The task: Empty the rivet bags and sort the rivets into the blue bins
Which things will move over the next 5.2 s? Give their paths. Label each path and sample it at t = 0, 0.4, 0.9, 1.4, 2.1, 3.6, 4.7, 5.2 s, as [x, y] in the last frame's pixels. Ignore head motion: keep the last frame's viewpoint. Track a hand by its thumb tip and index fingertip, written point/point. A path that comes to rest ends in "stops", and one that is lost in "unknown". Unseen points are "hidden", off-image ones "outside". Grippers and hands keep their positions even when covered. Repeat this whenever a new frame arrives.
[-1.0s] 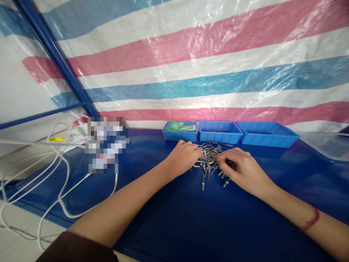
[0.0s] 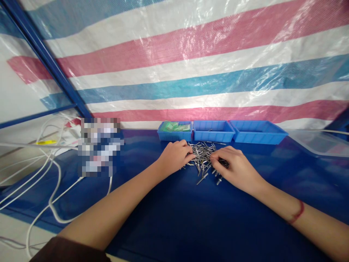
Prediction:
left hand: [195, 156]/[191, 155] [192, 155]/[191, 152] [190, 154]/[187, 157] [190, 151]/[187, 153] [214, 155]/[215, 155] [213, 152]/[208, 152] [184, 150]/[182, 153] [210, 156]/[211, 156]
right hand: [212, 159]/[213, 166] [212, 159]/[213, 165] [212, 159]/[213, 166] [211, 159]/[212, 166] [216, 152]/[214, 155] [216, 151]/[213, 158] [208, 150]/[206, 149] [208, 157]/[209, 156]

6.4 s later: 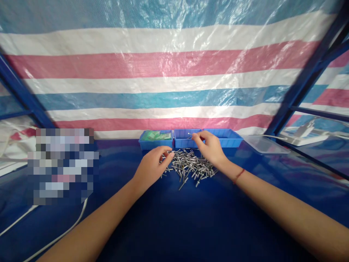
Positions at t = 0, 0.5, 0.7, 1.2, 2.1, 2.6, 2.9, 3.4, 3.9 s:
left hand: [172, 154]/[172, 152] [160, 161]/[165, 162] [160, 159]/[164, 162] [168, 165]/[168, 167] [167, 160]/[170, 157] [168, 164]/[168, 167] [178, 163]/[178, 163] [182, 164]/[183, 160] [179, 160]/[181, 160]
right hand: [193, 134]/[193, 144] [193, 151]/[195, 159] [191, 154]/[191, 161] [188, 159]/[191, 168] [190, 160]/[192, 169] [188, 163]/[190, 172] [183, 166]/[180, 162] [188, 160]/[184, 165] [189, 159]/[186, 160]

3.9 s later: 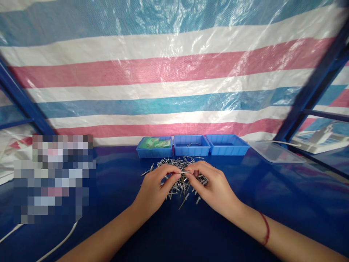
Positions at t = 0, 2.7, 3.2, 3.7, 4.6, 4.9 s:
left hand: [178, 174]/[180, 173] [171, 173]/[172, 169] [170, 171]/[172, 167] [175, 154]/[181, 154] [182, 164]/[187, 165] [183, 167]/[188, 168]

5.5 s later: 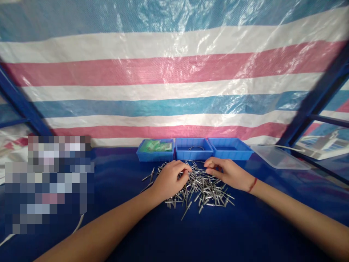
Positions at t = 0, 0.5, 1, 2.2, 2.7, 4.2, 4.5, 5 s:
silver blind rivet: hidden hidden [196, 168] [196, 140] hidden hidden hidden hidden
left hand: [186, 171]/[191, 173] [187, 172]/[192, 174] [199, 177]/[196, 169] [179, 159]/[183, 153] [174, 174]/[180, 170] [191, 178]/[192, 178] [185, 173]/[188, 172] [187, 174]/[190, 170]
right hand: [206, 170]/[205, 170] [208, 169]/[200, 170] [196, 160]/[191, 163] [198, 140]/[198, 144] [203, 178]/[200, 179] [194, 180]/[192, 181] [190, 172]/[188, 173] [194, 178]/[193, 175]

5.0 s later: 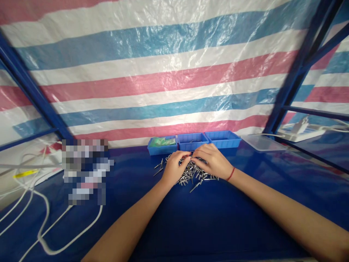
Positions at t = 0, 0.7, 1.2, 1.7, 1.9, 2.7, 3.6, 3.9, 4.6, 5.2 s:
left hand: [189, 157]/[190, 154] [189, 154]/[193, 154] [185, 156]/[189, 155] [186, 157]/[189, 156] [186, 157]/[189, 157] [195, 160]/[195, 157] [189, 155]/[192, 154] [183, 155]/[187, 153] [184, 160]/[188, 160] [188, 162]/[190, 163]
right hand: [194, 158]/[193, 157] [202, 151]/[200, 154] [205, 163]/[202, 165] [203, 161]/[201, 164] [203, 160]/[200, 164] [192, 153]/[192, 154] [193, 154]/[195, 158] [195, 138]/[196, 142] [199, 162]/[198, 165] [203, 171]/[199, 173]

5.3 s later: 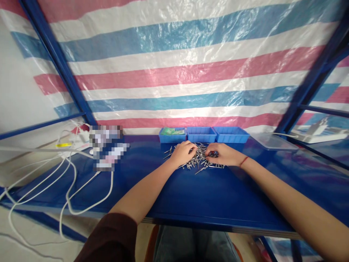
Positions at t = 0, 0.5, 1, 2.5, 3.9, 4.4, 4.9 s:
left hand: [196, 149]/[198, 150] [195, 147]/[197, 148] [196, 147]/[197, 148] [200, 143]/[202, 143] [192, 147]/[197, 146] [194, 148]/[197, 147] [195, 143]/[198, 141]
right hand: [208, 158]/[206, 158] [199, 159]/[197, 161] [202, 161]/[201, 163] [203, 144]/[203, 145] [216, 145]/[213, 148] [213, 152]/[210, 153] [217, 144]/[215, 146]

